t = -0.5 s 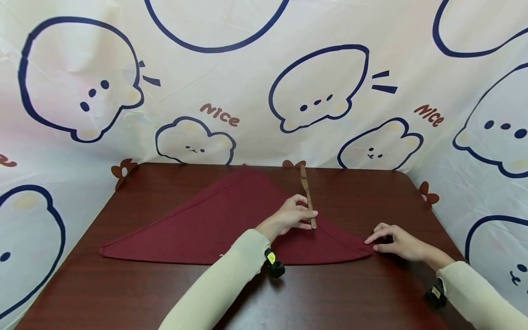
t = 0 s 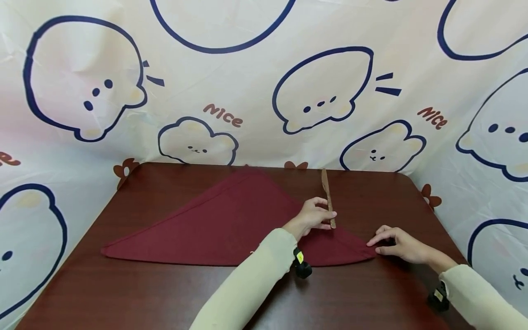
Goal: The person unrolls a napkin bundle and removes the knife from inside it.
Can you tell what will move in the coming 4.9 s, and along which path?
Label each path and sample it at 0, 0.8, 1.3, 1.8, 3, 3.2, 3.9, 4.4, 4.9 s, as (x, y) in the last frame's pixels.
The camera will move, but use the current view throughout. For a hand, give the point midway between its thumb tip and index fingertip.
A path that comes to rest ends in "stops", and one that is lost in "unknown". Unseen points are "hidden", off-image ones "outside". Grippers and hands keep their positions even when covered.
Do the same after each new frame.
wooden knife: (328, 198) (338, 200) stops

